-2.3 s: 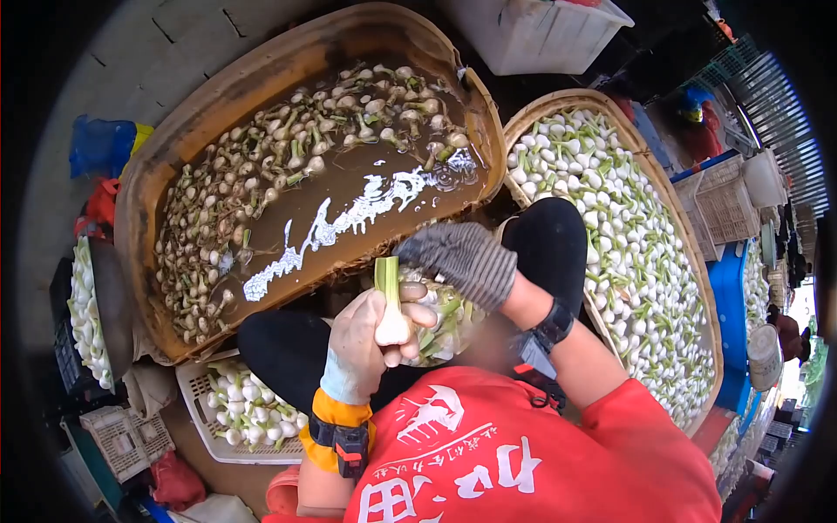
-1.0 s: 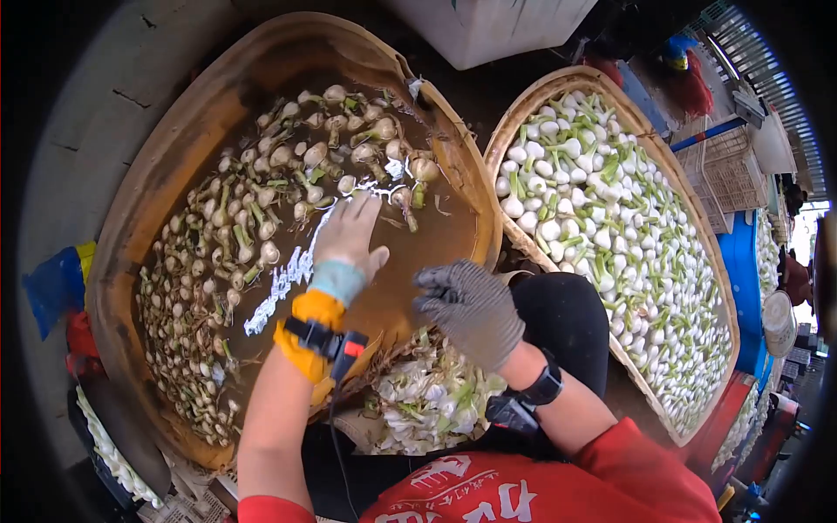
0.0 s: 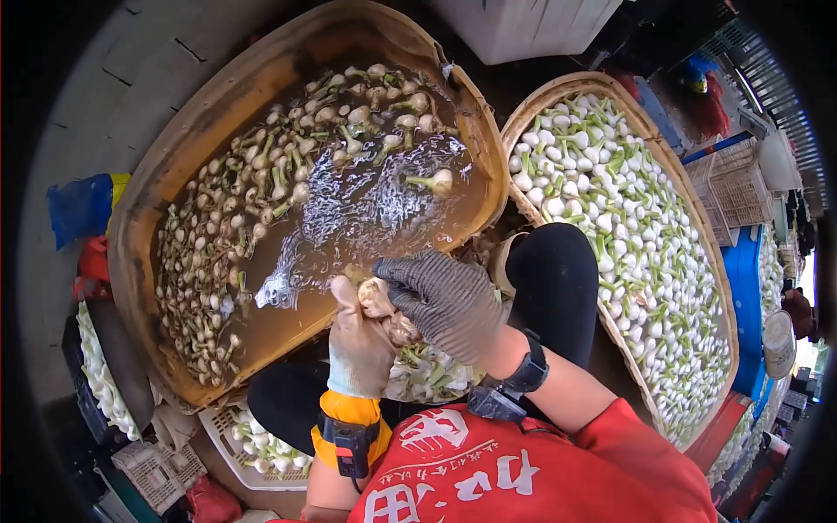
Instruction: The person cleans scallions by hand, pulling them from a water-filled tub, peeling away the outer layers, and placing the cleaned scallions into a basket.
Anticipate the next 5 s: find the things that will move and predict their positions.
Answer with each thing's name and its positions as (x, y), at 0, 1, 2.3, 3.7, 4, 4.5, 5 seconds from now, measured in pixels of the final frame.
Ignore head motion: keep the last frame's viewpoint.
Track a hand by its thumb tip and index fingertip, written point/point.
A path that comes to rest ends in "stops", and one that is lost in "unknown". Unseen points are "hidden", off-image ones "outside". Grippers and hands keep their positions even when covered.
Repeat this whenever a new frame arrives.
white scallion bulb with green stem: (377, 299) (387, 403) hidden hidden hidden hidden hidden
white scallion bulb with green stem: (437, 182) (437, 182) (457, 214) (375, 401) (401, 397) (432, 308) hidden
left hand: (332, 281)/(372, 298) (375, 393)/(400, 372) (447, 198)/(446, 200) (360, 389)/(380, 345) (371, 369)/(382, 356) (386, 360)/(370, 319) (187, 406)/(197, 408)
right hand: (398, 300)/(387, 269) (371, 390)/(371, 360) (489, 215)/(479, 205) (441, 267)/(438, 253) (361, 373)/(388, 328) (452, 303)/(463, 289) (383, 324)/(381, 303)

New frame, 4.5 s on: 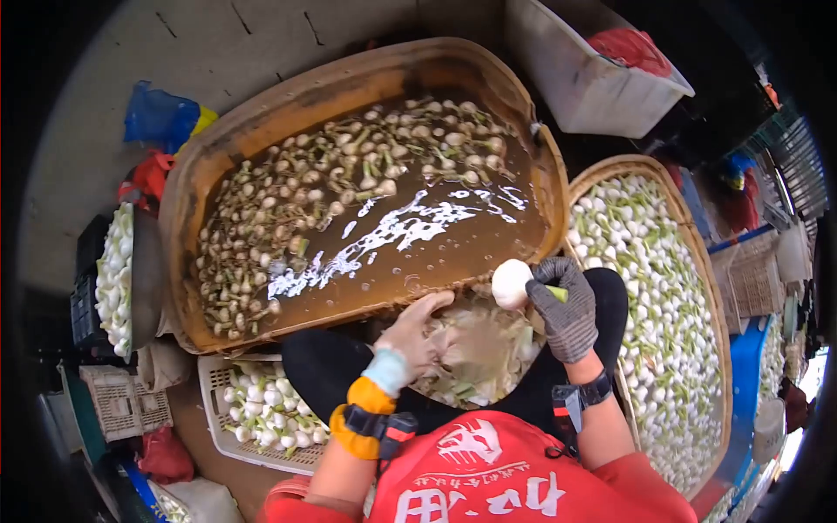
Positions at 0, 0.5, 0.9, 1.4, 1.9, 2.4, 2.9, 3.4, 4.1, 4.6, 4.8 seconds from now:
white scallion bulb with green stem: hidden hidden hidden (412, 194) (446, 270) (460, 325) (459, 345) (585, 236) hidden hidden hidden
white scallion bulb with green stem: hidden hidden hidden hidden hidden hidden hidden hidden hidden (424, 254) (441, 271)
left hand: (454, 333)/(446, 297) (206, 338)/(213, 344) (344, 197)/(355, 203) (398, 178)/(410, 178) (423, 251)/(442, 257) (465, 333)/(472, 303) (446, 331)/(463, 328) (394, 292)/(402, 296) (322, 254)/(310, 257) (414, 236)/(442, 246) (409, 245)/(448, 264)
right hand: (529, 290)/(538, 281) (458, 304)/(459, 287) (448, 285)/(449, 275) (459, 263)/(459, 252) (464, 270)/(461, 248) (521, 221)/(525, 202) (457, 305)/(465, 293) (593, 255)/(603, 246) (485, 269)/(493, 254) (458, 262)/(457, 243) (456, 281)/(450, 256)

